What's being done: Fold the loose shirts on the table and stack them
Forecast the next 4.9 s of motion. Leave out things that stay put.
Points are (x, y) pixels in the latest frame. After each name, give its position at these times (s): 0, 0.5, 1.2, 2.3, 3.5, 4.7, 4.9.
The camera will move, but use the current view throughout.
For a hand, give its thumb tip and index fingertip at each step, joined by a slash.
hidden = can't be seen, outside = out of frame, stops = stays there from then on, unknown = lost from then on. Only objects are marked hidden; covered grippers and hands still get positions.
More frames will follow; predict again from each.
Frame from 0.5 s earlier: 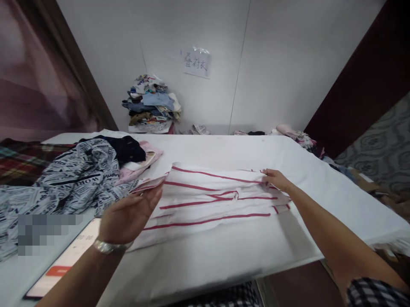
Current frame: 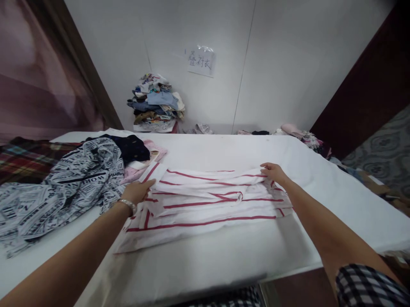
white shirt with red stripes: (205, 201) (206, 201) (215, 199) (215, 199) (215, 199) (214, 196) (212, 196)
right hand: (261, 171)/(260, 168) (264, 172)/(261, 168) (251, 205)/(245, 201) (233, 171)/(231, 169) (250, 200)/(250, 201) (242, 175)/(240, 166) (241, 172)/(239, 172)

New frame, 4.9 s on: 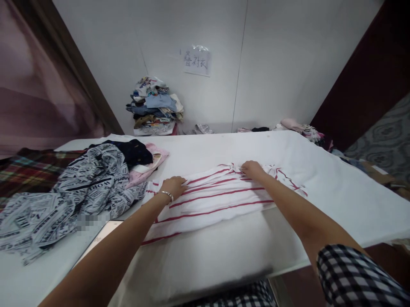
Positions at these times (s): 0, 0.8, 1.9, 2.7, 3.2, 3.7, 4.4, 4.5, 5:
white shirt with red stripes: (217, 194) (219, 194) (232, 194) (237, 198) (235, 198) (235, 196) (244, 196) stops
left hand: (187, 186)/(185, 185) (183, 199)/(191, 195) (156, 190)/(152, 190) (158, 202)/(151, 198) unknown
right hand: (243, 169)/(241, 170) (235, 205)/(227, 193) (252, 182)/(253, 175) (185, 199)/(183, 184) (179, 216)/(180, 199) (183, 211)/(184, 196) (217, 186)/(215, 181) (213, 191)/(217, 180) (213, 189)/(219, 177)

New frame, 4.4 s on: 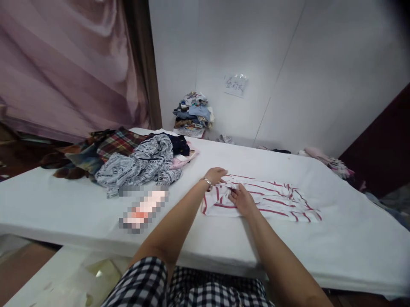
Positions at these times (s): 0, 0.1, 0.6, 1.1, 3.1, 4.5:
left hand: (227, 172)/(226, 174) (220, 174)/(217, 177) (237, 200)/(237, 201) (215, 182)/(208, 180) unknown
right hand: (238, 184)/(235, 181) (234, 186)/(238, 180) (236, 184)/(240, 178) (217, 193)/(222, 182) (261, 196)/(261, 182) (267, 198)/(265, 187)

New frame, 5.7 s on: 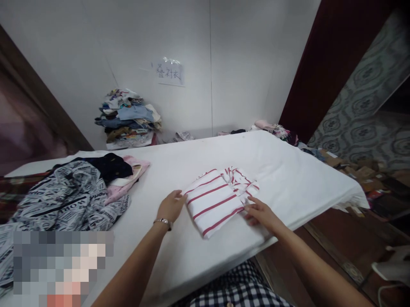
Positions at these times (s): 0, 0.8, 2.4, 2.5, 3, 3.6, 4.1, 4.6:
white shirt with red stripes: (219, 198) (211, 200) (217, 185) (218, 185) (222, 183) (219, 185) (223, 182) (221, 182)
left hand: (187, 195)/(182, 191) (166, 192)/(169, 196) (172, 184)/(163, 180) (187, 187)/(180, 184) (184, 190)/(182, 190) (169, 193)/(169, 188) (187, 192)/(183, 185) (190, 192)/(185, 184)
right hand: (245, 207)/(246, 197) (205, 188)/(204, 187) (259, 168)/(262, 164) (251, 169)/(250, 166) (194, 186)/(191, 179) (182, 187)/(185, 173) (202, 181)/(206, 166) (202, 176)/(206, 167)

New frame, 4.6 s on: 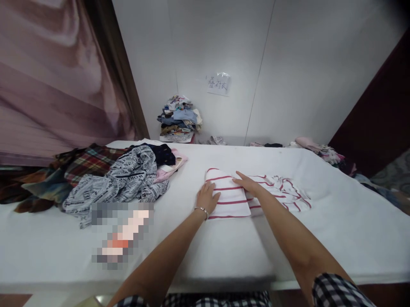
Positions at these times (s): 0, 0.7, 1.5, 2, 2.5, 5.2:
white shirt with red stripes: (250, 193) (255, 194) (250, 194) (237, 197) (234, 198) (251, 193)
left hand: (218, 192)/(215, 184) (227, 190)/(224, 184) (201, 178)/(205, 180) (169, 184)/(182, 186) (175, 184)/(184, 186) (213, 185)/(211, 186)
right hand: (232, 181)/(236, 173) (235, 183)/(234, 171) (220, 177)/(222, 165) (201, 174)/(200, 171) (208, 179)/(208, 178) (219, 188)/(220, 182)

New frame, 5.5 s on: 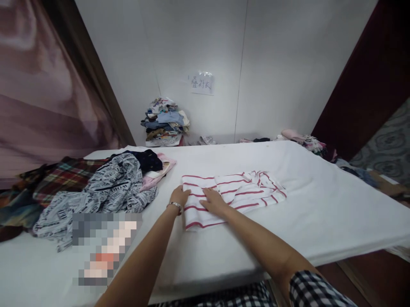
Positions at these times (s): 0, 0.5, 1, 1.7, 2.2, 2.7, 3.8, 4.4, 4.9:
white shirt with red stripes: (231, 194) (243, 191) (241, 189) (244, 193) (246, 195) (243, 193) (224, 212) (222, 215) (227, 216)
left hand: (190, 190)/(189, 191) (223, 171)/(221, 172) (219, 187)/(214, 187) (227, 189)/(223, 192) (239, 176)/(234, 168) unknown
right hand: (202, 198)/(202, 188) (240, 177)/(230, 179) (243, 187)/(242, 175) (251, 188)/(251, 180) (272, 213)/(270, 215) (257, 196)/(254, 196) (255, 228)/(249, 210) (244, 212)/(242, 197) (230, 215)/(228, 201)

